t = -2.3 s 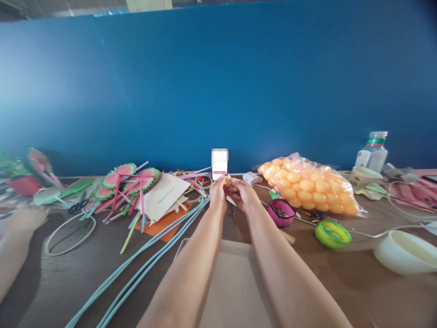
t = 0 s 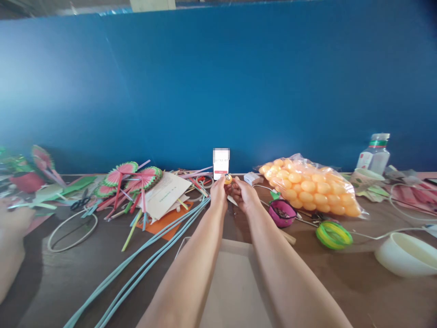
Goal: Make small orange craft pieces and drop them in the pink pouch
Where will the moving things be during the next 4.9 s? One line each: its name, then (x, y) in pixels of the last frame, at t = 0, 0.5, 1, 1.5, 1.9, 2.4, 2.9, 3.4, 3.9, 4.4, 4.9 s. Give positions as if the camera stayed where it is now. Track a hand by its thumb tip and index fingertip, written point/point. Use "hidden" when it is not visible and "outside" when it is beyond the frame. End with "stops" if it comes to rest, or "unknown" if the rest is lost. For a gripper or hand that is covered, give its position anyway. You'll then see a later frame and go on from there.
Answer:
small orange craft piece: (228, 180) (229, 183) (228, 182) (230, 182) (230, 183) (231, 183) (224, 182) (223, 182) (218, 184) stops
wooden-handled hammer: (289, 238) (289, 238) (289, 238) (289, 238) (289, 238) (289, 238) (289, 238) (253, 214) (251, 198) (241, 191) (244, 197)
left hand: (224, 173)/(227, 177) (228, 173)/(230, 177) (227, 172)/(229, 179) (228, 173)/(230, 178) (231, 173)/(231, 178) (231, 173)/(231, 179) (222, 173)/(223, 179) (220, 174)/(221, 178) (212, 176)/(214, 179) (211, 178)/(213, 180) (209, 178)/(212, 181)
right hand: (232, 175)/(234, 179) (228, 177)/(229, 180) (228, 176)/(227, 180) (230, 176)/(231, 175) (232, 176)/(233, 176) (231, 176)/(230, 177) (229, 199)/(229, 199) (236, 211)/(239, 204) (239, 189)/(241, 186) (233, 185)/(234, 180) (231, 187)/(232, 182)

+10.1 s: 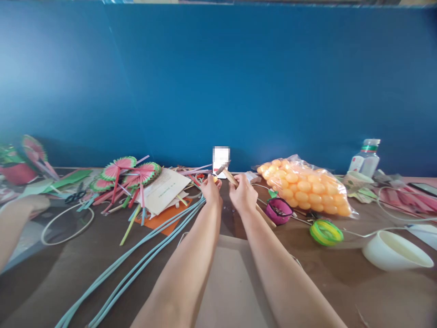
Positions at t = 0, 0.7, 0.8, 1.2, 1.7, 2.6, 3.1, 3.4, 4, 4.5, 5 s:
small orange craft piece: (215, 179) (215, 180) (215, 179) (216, 180) (215, 179) (217, 180) (221, 180) (223, 179) (223, 179) (225, 180) (226, 177)
wooden-handled hammer: (242, 192) (242, 192) (244, 191) (243, 193) (250, 204) hidden hidden hidden hidden hidden hidden
left hand: (209, 174)/(212, 177) (209, 174)/(212, 177) (209, 175)/(212, 177) (209, 174)/(212, 177) (209, 174)/(212, 176) (211, 173)/(213, 174) (216, 173)/(218, 173) (218, 173)/(220, 173) (219, 174)/(223, 174) (221, 174)/(224, 175) (222, 172)/(224, 174)
right hand: (232, 184)/(233, 179) (233, 184)/(234, 179) (234, 183)/(235, 178) (232, 184)/(233, 180) (235, 195)/(239, 191) (226, 199)/(224, 199) (231, 180)/(233, 182) (232, 175)/(235, 178) stops

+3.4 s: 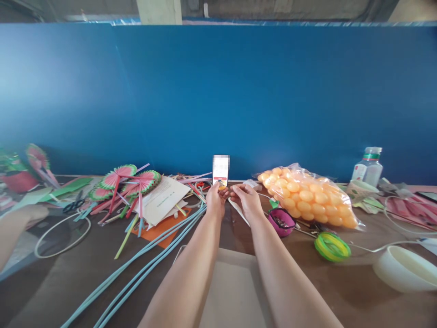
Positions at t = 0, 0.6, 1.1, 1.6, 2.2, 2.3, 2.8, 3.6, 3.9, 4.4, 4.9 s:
left hand: (218, 182)/(220, 182) (219, 183)/(223, 183) (220, 183)/(224, 184) (222, 181)/(224, 183) (224, 181)/(224, 183) (224, 181)/(225, 183) (226, 181)/(226, 185) stops

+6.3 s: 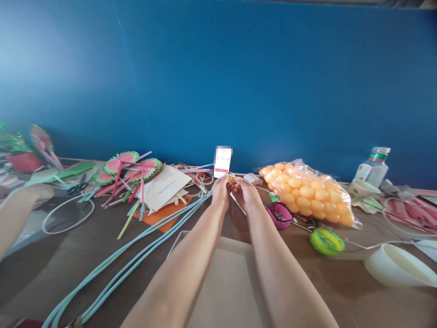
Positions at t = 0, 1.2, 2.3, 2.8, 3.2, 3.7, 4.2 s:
small orange craft piece: (231, 179) (231, 180) (229, 181) (220, 181) (219, 182) stops
wooden-handled hammer: hidden hidden hidden (257, 212) (249, 208) (242, 195) (243, 194)
left hand: (229, 171)/(229, 176) (230, 171)/(230, 180) (230, 171)/(230, 178) (217, 175)/(219, 178) (214, 176)/(217, 178) (212, 178)/(214, 180) (210, 177)/(212, 180)
right hand: (234, 179)/(237, 178) (231, 177)/(234, 179) (230, 175)/(235, 181) (234, 192)/(237, 189) (234, 198)/(238, 192) (234, 185)/(232, 177) (233, 186)/(231, 178)

